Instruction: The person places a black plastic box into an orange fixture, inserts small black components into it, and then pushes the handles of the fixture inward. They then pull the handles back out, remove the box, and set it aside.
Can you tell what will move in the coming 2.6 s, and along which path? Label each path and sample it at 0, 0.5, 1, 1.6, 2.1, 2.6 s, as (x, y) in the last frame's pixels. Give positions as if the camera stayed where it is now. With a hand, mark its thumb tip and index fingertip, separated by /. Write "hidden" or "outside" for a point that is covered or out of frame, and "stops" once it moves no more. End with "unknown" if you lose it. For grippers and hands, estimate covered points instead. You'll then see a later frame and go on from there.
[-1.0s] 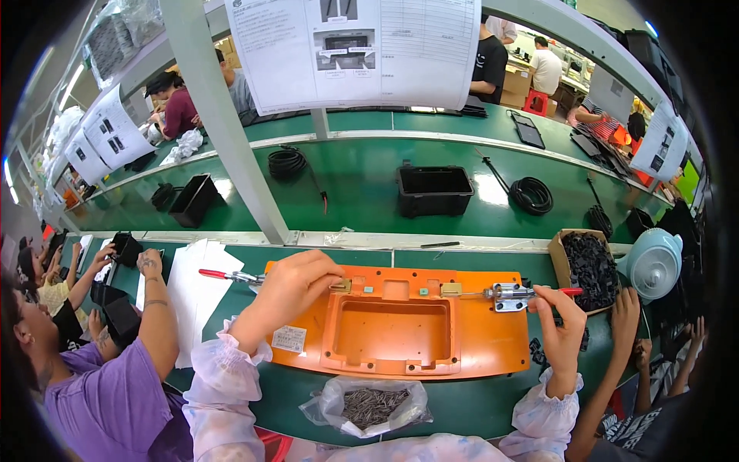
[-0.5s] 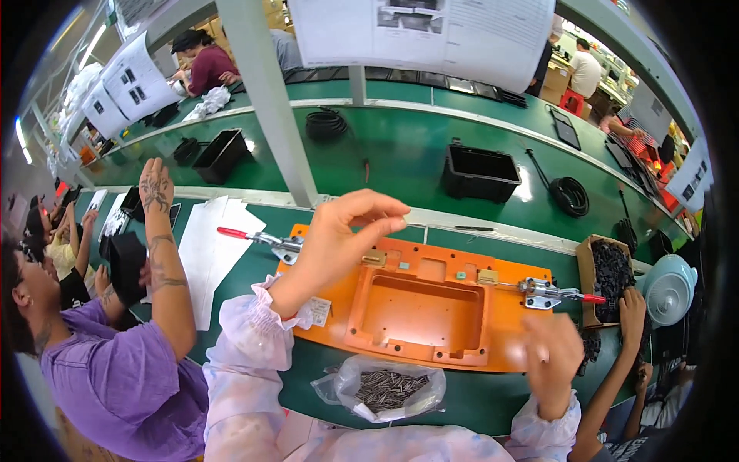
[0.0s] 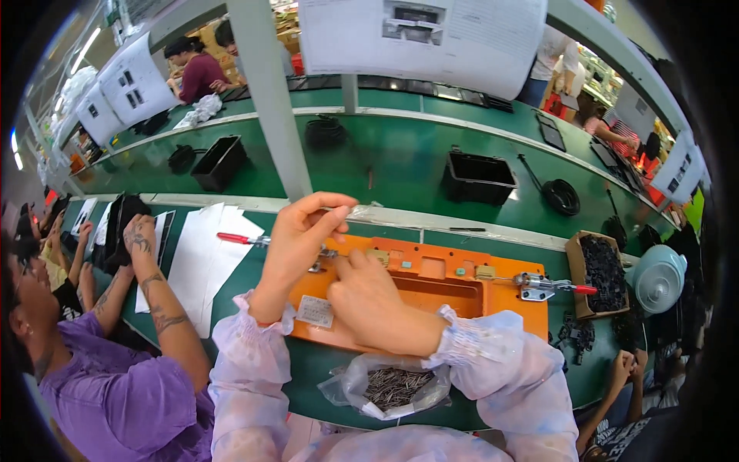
small metal pin: (354, 208) (371, 223) (379, 255) hidden hidden hidden
small black plastic clip: hidden hidden hidden hidden (541, 342) (549, 327)
left hand: (345, 209)/(351, 201) (359, 236)/(360, 220) (372, 263)/(377, 247) (361, 289)/(385, 275) (374, 396)/(386, 388) (385, 411)/(393, 402)
right hand: (339, 301)/(340, 291) (355, 309)/(361, 300) (490, 279)/(499, 272) (512, 292)/(510, 279) (551, 340)/(558, 335) (543, 329)/(551, 324)

